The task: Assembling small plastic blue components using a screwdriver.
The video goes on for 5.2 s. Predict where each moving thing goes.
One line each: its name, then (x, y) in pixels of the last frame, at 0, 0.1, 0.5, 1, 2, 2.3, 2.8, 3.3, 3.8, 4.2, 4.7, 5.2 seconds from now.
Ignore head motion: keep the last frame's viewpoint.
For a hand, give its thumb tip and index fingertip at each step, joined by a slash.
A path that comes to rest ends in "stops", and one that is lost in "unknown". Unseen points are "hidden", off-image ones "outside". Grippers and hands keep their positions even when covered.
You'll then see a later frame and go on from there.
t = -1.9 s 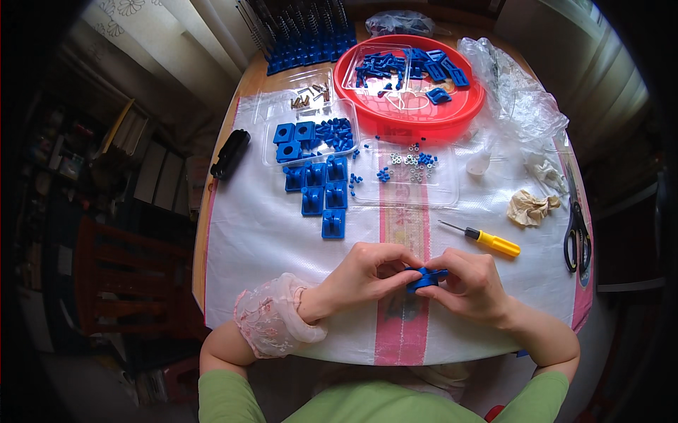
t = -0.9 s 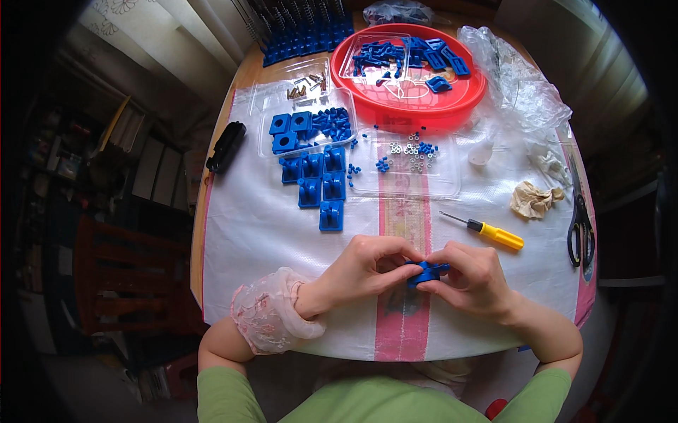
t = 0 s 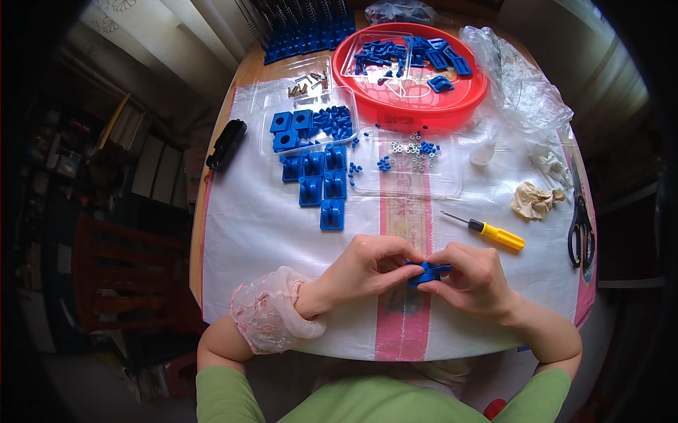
right hand: (424, 287)/(432, 265) (423, 287)/(432, 265) (423, 286)/(431, 262) (428, 280)/(436, 253) (444, 277)/(429, 274) (440, 280)/(427, 277) (438, 282)/(432, 276) (438, 284)/(428, 279) (438, 284)/(434, 279) (436, 287)/(429, 280) stops

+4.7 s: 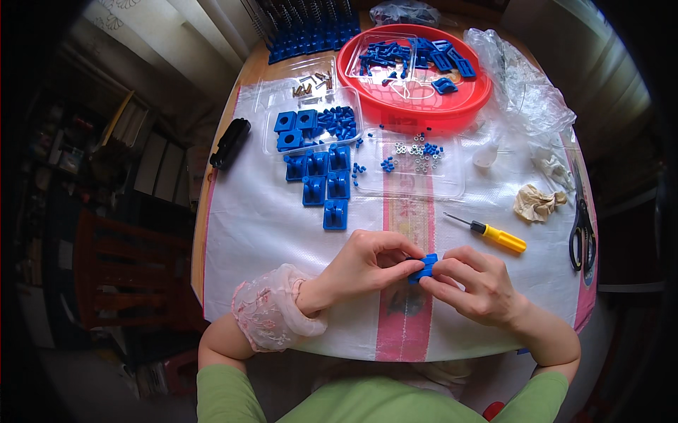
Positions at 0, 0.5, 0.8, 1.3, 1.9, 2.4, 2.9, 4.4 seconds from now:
right hand: (440, 286)/(432, 279) (441, 287)/(430, 279) (441, 285)/(432, 276) (439, 286)/(430, 277) (441, 286)/(436, 280) (444, 277)/(441, 272) (439, 274)/(445, 269) (436, 272)/(434, 243)

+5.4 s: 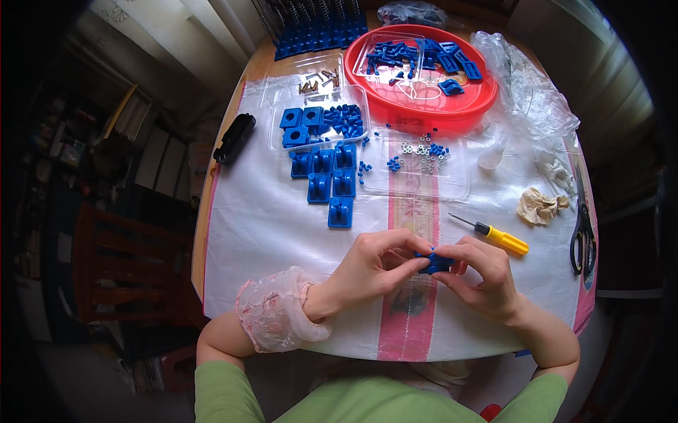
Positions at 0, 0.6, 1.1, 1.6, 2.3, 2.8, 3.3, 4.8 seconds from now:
blue plastic component: (434, 262) (433, 265) (433, 263) (434, 256) (437, 254) (438, 249) (435, 250) (409, 213)
yellow-handled screwdriver: (492, 233) (492, 233) (492, 233) (492, 233) (492, 233) (492, 233) (492, 233) (464, 244)
left hand: (420, 263)/(429, 251) (418, 266)/(426, 255) (418, 263)/(425, 253) (419, 259)/(426, 247) (421, 259)/(427, 247) (420, 260)/(424, 245) (422, 262)/(422, 249) (395, 213)/(396, 205)
right hand: (440, 275)/(438, 248) (437, 279)/(434, 251) (437, 277)/(435, 250) (441, 275)/(446, 261) (444, 269)/(449, 262) (447, 261)/(452, 256) (446, 261)/(450, 256) (457, 253)/(469, 240)

